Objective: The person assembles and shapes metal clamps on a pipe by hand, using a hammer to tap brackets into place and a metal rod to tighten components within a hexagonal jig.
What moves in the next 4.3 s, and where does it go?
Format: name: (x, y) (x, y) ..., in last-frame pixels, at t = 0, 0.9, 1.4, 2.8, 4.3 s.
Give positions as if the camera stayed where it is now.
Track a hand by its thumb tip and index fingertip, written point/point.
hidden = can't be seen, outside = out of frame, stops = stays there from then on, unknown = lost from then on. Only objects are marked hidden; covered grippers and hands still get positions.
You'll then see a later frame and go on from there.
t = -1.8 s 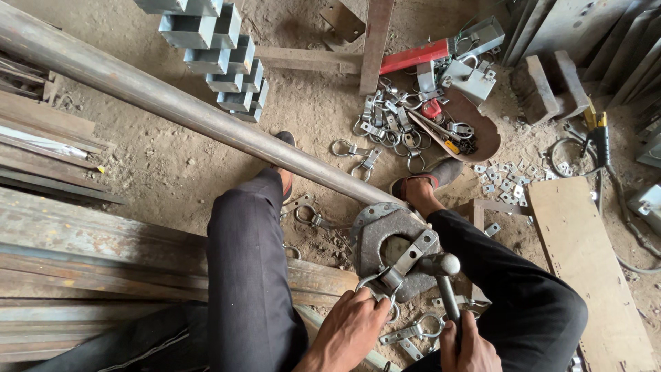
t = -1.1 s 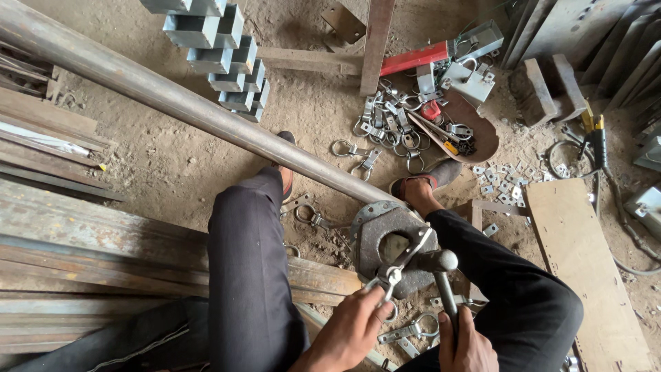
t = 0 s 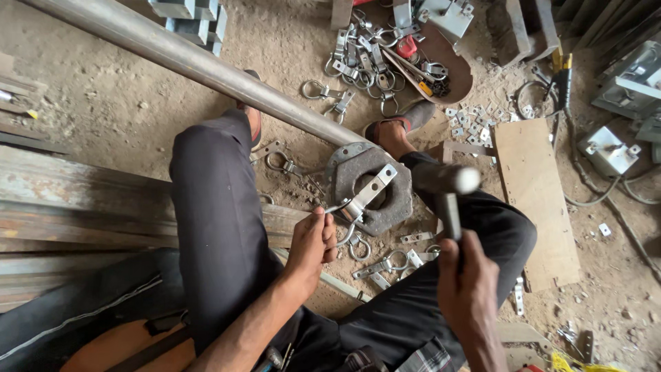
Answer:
steel hammer: (450, 215) (441, 240) (470, 214) (486, 206) (441, 208)
left hand: (319, 209)/(329, 229) (352, 249)/(348, 237) (347, 246)/(350, 239) (349, 249)/(345, 242) (352, 240)/(350, 242)
right hand: (451, 241)/(441, 248) (441, 255)/(427, 268) (440, 241)/(436, 245) (481, 240)/(463, 244) (439, 229)/(424, 242)

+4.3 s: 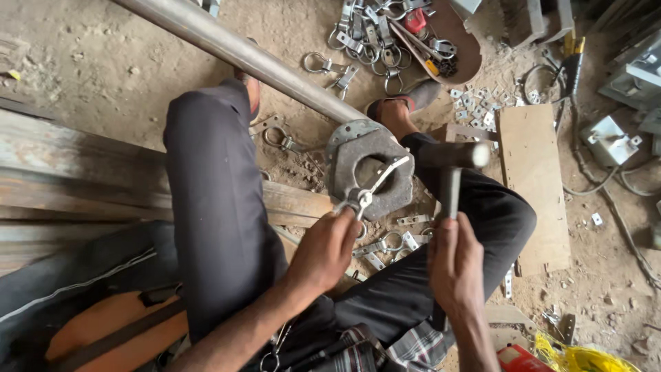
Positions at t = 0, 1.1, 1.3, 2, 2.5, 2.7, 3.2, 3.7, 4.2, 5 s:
steel hammer: (450, 196) (467, 214) (439, 221) (396, 214) (406, 209) stops
metal ring clamp with strap: (365, 197) (370, 209) (354, 202) (363, 217) (370, 225) (370, 221) (366, 240) (363, 230) (369, 254) (366, 238)
left hand: (356, 226)/(353, 227) (363, 237)/(359, 247) (330, 212)/(341, 235) (339, 237)/(327, 256) (359, 239)/(345, 227) (376, 246)/(366, 205) (370, 251)/(356, 236) (367, 238)/(350, 241) (381, 265)/(367, 261) (369, 248)/(352, 255)
right hand: (447, 219)/(430, 230) (458, 238)/(447, 246) (435, 244)/(429, 246) (417, 210)/(447, 176) (435, 240)/(436, 226) (423, 266)/(416, 244) (400, 255)/(402, 237) (386, 238)/(387, 221) (401, 249)/(398, 244) (385, 229)/(383, 220)

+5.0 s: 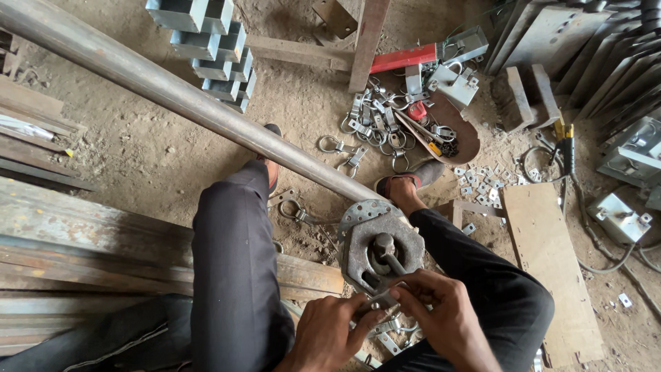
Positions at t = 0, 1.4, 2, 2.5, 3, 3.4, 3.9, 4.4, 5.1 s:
metal ring clamp with strap: (376, 303) (375, 303) (374, 306) (372, 305) (369, 306) (364, 308) (364, 310) (366, 309) (361, 315)
left hand: (379, 313)/(363, 321) (380, 309)/(356, 328) (381, 307)/(365, 323) (375, 309)/(364, 328) (373, 309)/(364, 322) (372, 302)/(365, 320) (367, 310)/(364, 306) (363, 315)/(363, 299) (365, 317)/(361, 304)
right hand: (394, 295)/(392, 285) (392, 295)/(390, 293) (392, 298)/(389, 301) (388, 300)/(384, 297) (380, 301)/(381, 290) (379, 304)/(380, 291) (377, 309)/(379, 294) (378, 308)/(380, 293) (383, 191)/(384, 191)

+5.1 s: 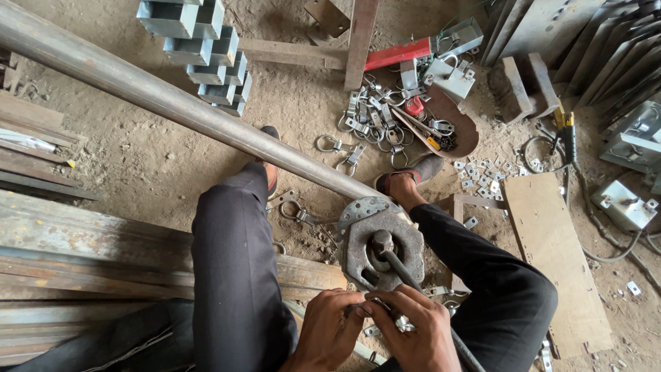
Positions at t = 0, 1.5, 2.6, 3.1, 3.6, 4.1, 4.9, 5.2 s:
metal ring clamp with strap: (360, 306) (355, 296) (360, 299) (359, 298) (354, 287) (340, 292) (335, 275) (333, 277)
small metal tab with hole: hidden hidden (400, 283) (404, 285) (421, 288) (385, 308) hidden hidden
left hand: (361, 307)/(358, 295) (361, 296)/(360, 287) (372, 309)/(369, 304) (371, 303)/(371, 300) (364, 283)/(358, 291) (329, 268)/(344, 291) (337, 262)/(343, 274) (349, 270)/(343, 271)

